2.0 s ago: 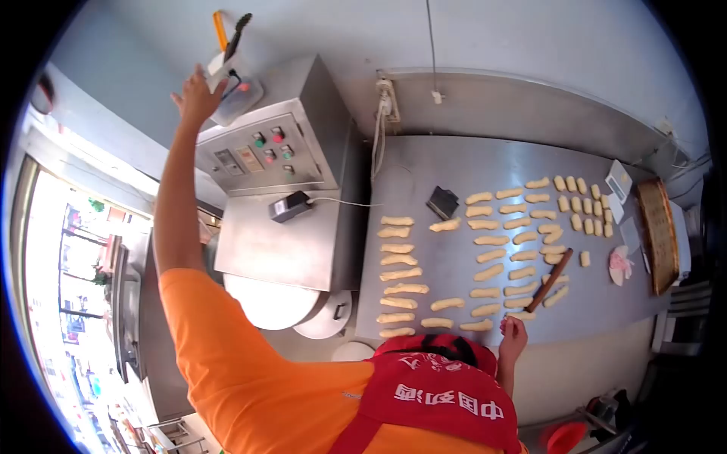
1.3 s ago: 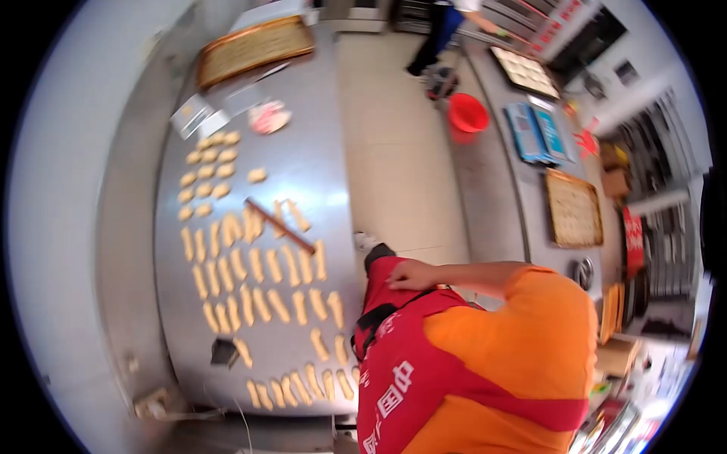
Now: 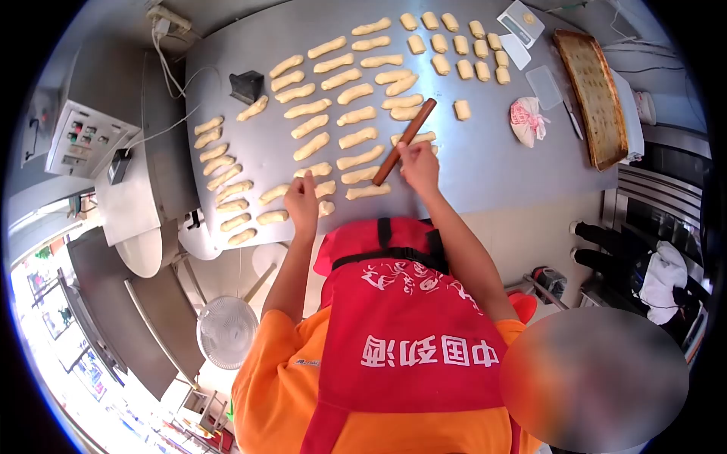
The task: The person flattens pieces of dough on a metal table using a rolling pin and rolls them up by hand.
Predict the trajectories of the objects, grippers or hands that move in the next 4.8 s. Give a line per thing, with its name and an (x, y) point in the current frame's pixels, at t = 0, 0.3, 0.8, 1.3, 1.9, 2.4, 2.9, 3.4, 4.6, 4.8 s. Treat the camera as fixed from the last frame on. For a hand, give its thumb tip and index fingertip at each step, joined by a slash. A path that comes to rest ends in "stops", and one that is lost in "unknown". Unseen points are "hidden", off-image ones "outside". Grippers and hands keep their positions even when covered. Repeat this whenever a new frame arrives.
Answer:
wooden rolling pin: (404, 142) (410, 144) (486, 209) (510, 229) (515, 235) (497, 219) (484, 186) (510, 159) (464, 207) (512, 177)
pale dough piece: (311, 146) (311, 146) (314, 124) (484, 167) (478, 172) (479, 175) (480, 177) (492, 168) (477, 176) (480, 176)
left hand: (309, 174)/(310, 190) (316, 149)/(305, 140) (326, 141)/(318, 139) (497, 168)/(489, 156) (476, 194)/(479, 155) (485, 201)/(497, 173) (479, 177)/(487, 150) (520, 136)/(523, 122) (446, 201)/(455, 174) (473, 169)/(477, 152)
right hand: (398, 150)/(414, 150) (399, 147)/(417, 144) (472, 217)/(477, 201) (497, 236)/(504, 223) (506, 239)/(511, 231) (487, 229)/(495, 223) (487, 190)/(506, 185) (512, 165)/(524, 163) (467, 225)/(477, 216) (516, 190)/(526, 186)

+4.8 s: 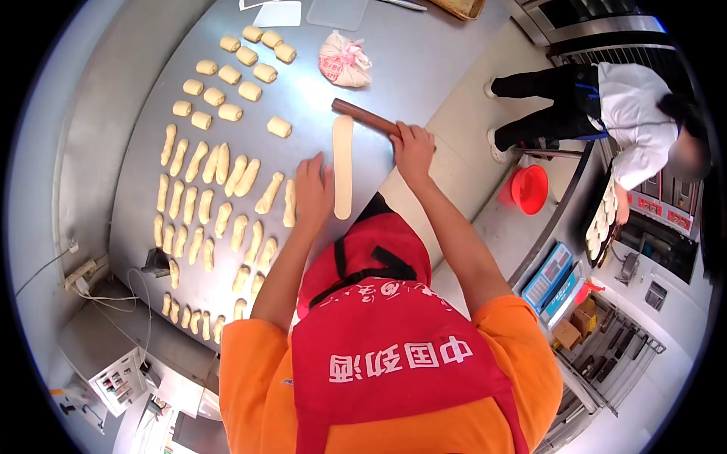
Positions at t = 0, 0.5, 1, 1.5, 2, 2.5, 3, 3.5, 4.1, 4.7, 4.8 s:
wooden rolling pin: (383, 125) (363, 92) stops
pale dough piece: (343, 167) (343, 174) (348, 195) (337, 160) stops
left hand: (330, 169)/(320, 151) (339, 139)/(335, 135) (332, 172)/(335, 153) (342, 217)/(343, 204) (284, 100)/(275, 87) (322, 113)/(324, 114) (444, 207)/(461, 236) (338, 266)/(337, 271) (343, 228)/(342, 205) (324, 134)/(320, 120) (326, 133)/(323, 118)
right hand: (395, 135)/(401, 122) (350, 131)/(352, 128) (366, 165)/(360, 160) (362, 210)/(353, 195) (394, 195)/(391, 186) (417, 207)/(415, 198) (448, 234)/(458, 225) (428, 262)/(427, 256) (363, 218)/(355, 202) (346, 131)/(337, 119) (336, 126)/(326, 116)

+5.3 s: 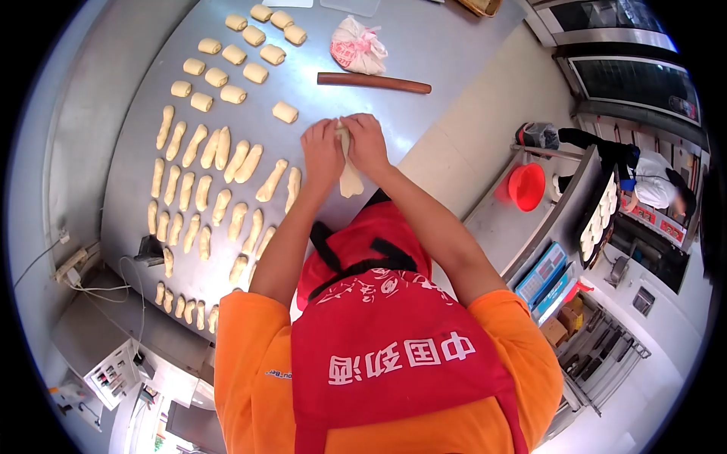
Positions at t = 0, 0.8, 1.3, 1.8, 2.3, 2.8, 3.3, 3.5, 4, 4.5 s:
pale dough piece: (346, 162) (350, 171) (352, 181) (353, 197) (346, 203) (208, 113) (220, 114) stops
pale dough piece: (293, 188) (293, 188) (293, 188) (293, 188) (293, 188) (293, 188) (293, 188) (293, 188) (294, 188) (337, 174)
left hand: (339, 139)/(334, 120) (346, 178)/(344, 163) (345, 189)/(341, 173) (338, 206)/(336, 197) (300, 224)/(300, 219) (254, 245)/(253, 240) (242, 246)/(243, 240) (247, 242)/(247, 238) (305, 208)/(288, 200) (326, 192)/(325, 173)
right hand: (351, 135)/(343, 120) (364, 173)/(359, 163) (366, 187)/(362, 178) (361, 206)/(362, 192) (345, 213)/(344, 182) (209, 125)/(203, 104) (241, 141)/(238, 138) (259, 143)/(255, 140) (300, 182)/(287, 179) (354, 181)/(348, 160)

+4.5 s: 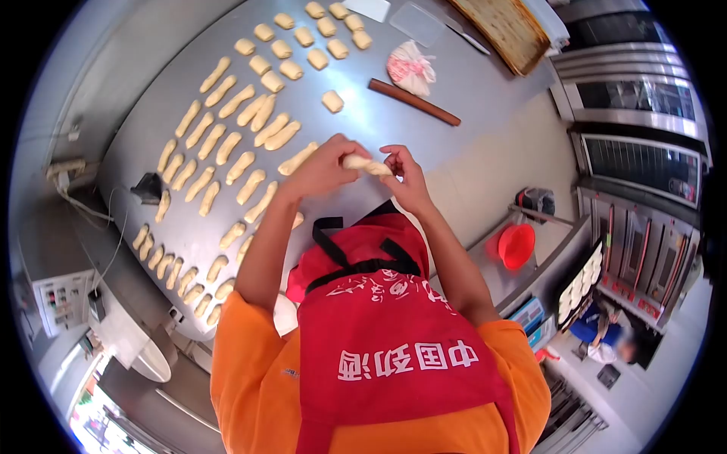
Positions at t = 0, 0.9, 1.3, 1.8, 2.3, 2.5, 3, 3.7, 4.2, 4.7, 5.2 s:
wooden rolling pin: (415, 101) (415, 101) (415, 101) (395, 131) (392, 131) (383, 126) (388, 129) (381, 122) (390, 133) (414, 154) (402, 149)
pale dough piece: (367, 166) (381, 163) (381, 163) (381, 163) (377, 162) (375, 161) (377, 162) (377, 149) (375, 158) (381, 153) (378, 153)
small rolled dough cylinder: (333, 101) (291, 96) stops
left hand: (356, 174)/(360, 158) (304, 95)/(278, 86) (314, 93)/(277, 84) (372, 166)/(367, 150) (367, 165)/(365, 151) (370, 160)/(369, 149) (329, 242)/(339, 244) (377, 153)/(369, 146) (371, 159)/(350, 137) (397, 174)/(390, 144) (367, 122)/(362, 108)
right hand: (382, 175)/(381, 155) (402, 190)/(401, 184) (444, 141)/(454, 128) (398, 162)/(404, 159) (389, 169)/(391, 156) (382, 166)/(380, 158) (382, 168)/(382, 158) (382, 155)/(383, 151) (381, 167)/(388, 158) (415, 177)/(418, 179) (408, 174)/(417, 171)

